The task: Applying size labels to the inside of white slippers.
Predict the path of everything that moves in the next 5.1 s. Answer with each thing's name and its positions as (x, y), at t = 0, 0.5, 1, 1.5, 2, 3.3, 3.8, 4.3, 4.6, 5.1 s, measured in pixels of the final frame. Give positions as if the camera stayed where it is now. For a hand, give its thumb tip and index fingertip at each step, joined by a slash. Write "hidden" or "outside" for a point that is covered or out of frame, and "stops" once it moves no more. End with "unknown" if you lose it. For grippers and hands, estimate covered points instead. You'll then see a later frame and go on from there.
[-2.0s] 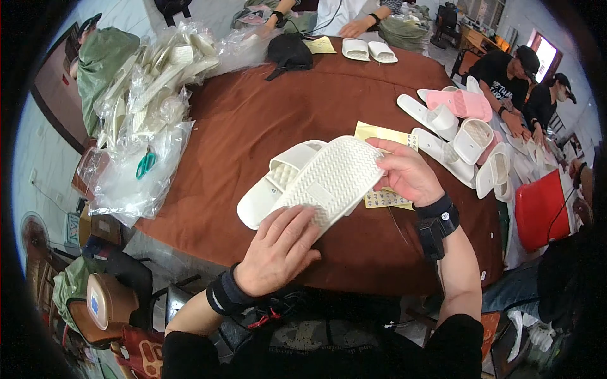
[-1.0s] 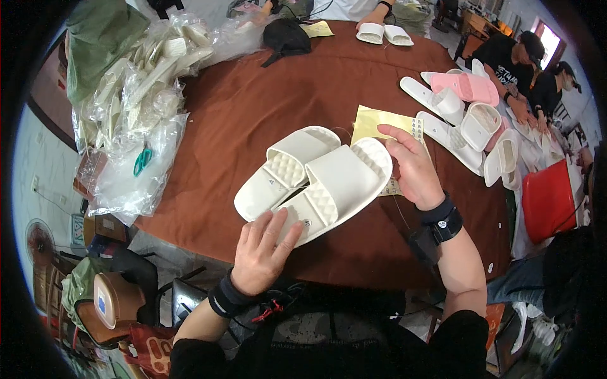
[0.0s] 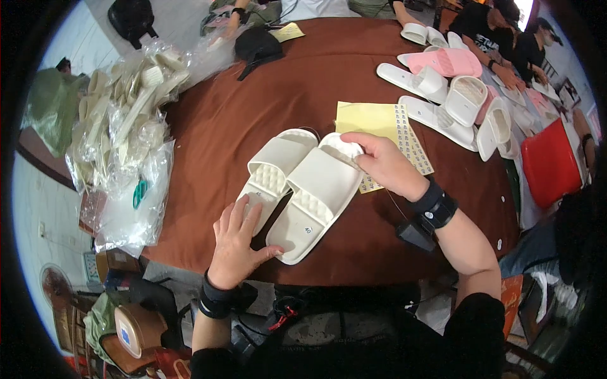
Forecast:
white slipper with size 40 label: (316, 196) (330, 168) (340, 158) stops
white slipper with size 45 label: (271, 176) (278, 170) (283, 156) stops
left hand: (281, 253)/(258, 205) (304, 239)/(289, 204) (329, 220)/(336, 188) (346, 228)/(360, 201) (342, 229)/(357, 201) (341, 227)/(356, 205) (340, 224)/(356, 202) (339, 224)/(354, 201) (340, 222)/(351, 200) (338, 215)/(351, 190)
right hand: (360, 156)/(344, 138) (340, 109)/(328, 100) (354, 139)/(345, 131) (366, 171)/(356, 162) (365, 168)/(355, 158) (365, 170)/(357, 164) (370, 171)/(362, 164) (362, 175)/(352, 167) (357, 175)/(347, 169) (356, 174)/(348, 168)

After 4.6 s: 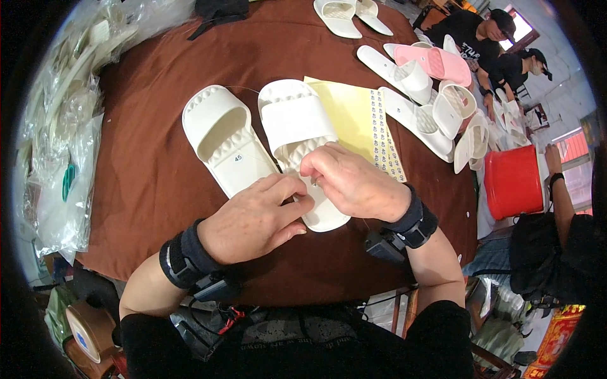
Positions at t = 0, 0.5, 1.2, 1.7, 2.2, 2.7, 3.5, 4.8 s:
left hand: (296, 232)/(312, 208) (294, 223)/(312, 195) (294, 225)/(312, 197) stops
right hand: (321, 177)/(311, 170) (320, 175)/(312, 168) (317, 168)/(315, 161) (325, 182)/(317, 163) (317, 176)/(317, 160) stops

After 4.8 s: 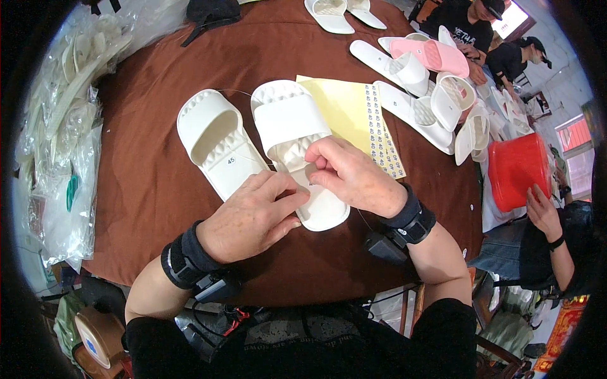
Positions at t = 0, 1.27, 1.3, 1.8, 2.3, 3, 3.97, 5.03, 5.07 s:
left hand: (290, 224)/(306, 200) (289, 225)/(306, 199) (289, 225)/(305, 198) (256, 166)/(264, 152) (205, 125)/(201, 101) (214, 130)/(207, 110) (210, 131)/(206, 111) stops
right hand: (314, 176)/(317, 159) (327, 175)/(316, 159) (327, 174)/(316, 159) (328, 173)/(315, 165) (331, 182)/(314, 183) (331, 172)/(315, 171) (320, 168)/(304, 168) stops

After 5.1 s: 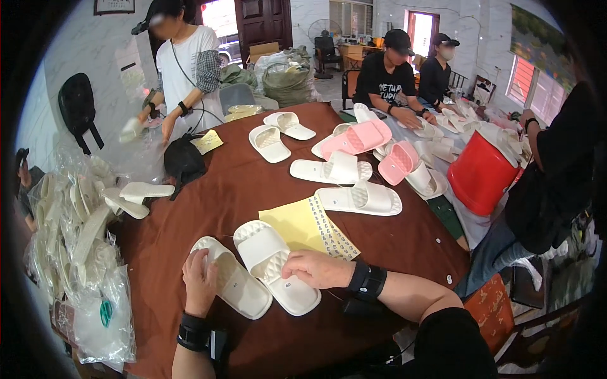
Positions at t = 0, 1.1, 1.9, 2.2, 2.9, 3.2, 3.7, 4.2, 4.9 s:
white slipper with size 45 label: (230, 278) (233, 278) (233, 278) (233, 276) (237, 279) (236, 278) (246, 285) stops
left hand: (212, 267)/(205, 252) (212, 267)/(205, 252) (215, 266)/(207, 251) (218, 265)/(209, 251) (225, 268)/(214, 252) (218, 265)/(209, 251) (227, 270)/(217, 254) (231, 272)/(222, 255) (228, 276)/(218, 261)
right hand: (296, 271)/(286, 275) (300, 272)/(288, 275) (297, 272)/(288, 275) (299, 271)/(290, 274) (305, 269)/(297, 273) (303, 269)/(295, 272) (303, 269)/(295, 272) (296, 258)/(287, 258) (270, 263)/(251, 242)

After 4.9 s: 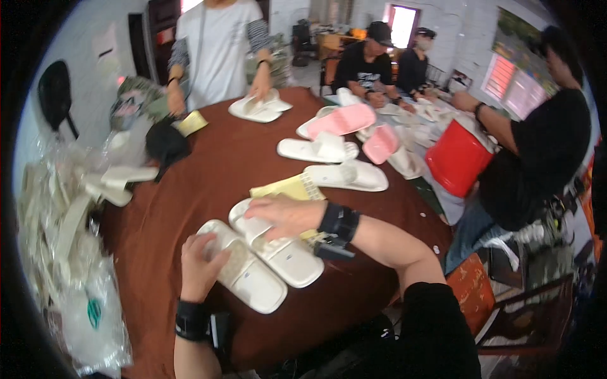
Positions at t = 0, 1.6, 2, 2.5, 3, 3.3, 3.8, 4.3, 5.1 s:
white slipper with size 45 label: (242, 266) (258, 264) (260, 266) (262, 266) (265, 268) (264, 267) (255, 240) (242, 271) (214, 273)

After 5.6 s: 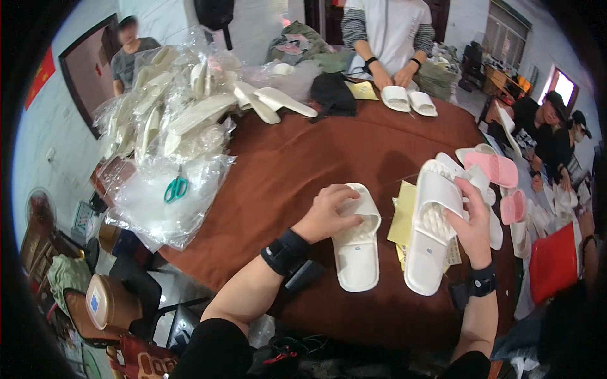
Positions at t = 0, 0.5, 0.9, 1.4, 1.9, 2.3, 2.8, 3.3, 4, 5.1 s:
white slipper with size 40 label: (433, 226) (412, 226) (415, 211) (439, 198) (414, 217) (388, 240) (375, 247) stops
white slipper with size 45 label: (356, 235) (391, 249) stops
left hand: (355, 220)/(353, 197) (341, 202)/(340, 189) (341, 200)/(343, 192) (340, 198)/(342, 191) (338, 198)/(341, 194) (336, 196)/(339, 193) (336, 196)/(339, 194) (337, 198)/(339, 195) stops
right hand: (446, 213)/(456, 181) (424, 213)/(436, 175) (426, 196)/(441, 156) (453, 182)/(476, 142) (435, 202)/(456, 160) (407, 225)/(422, 189) (394, 245)/(402, 208) (399, 259)/(403, 215) (477, 216)/(483, 204) (475, 215)/(481, 206)

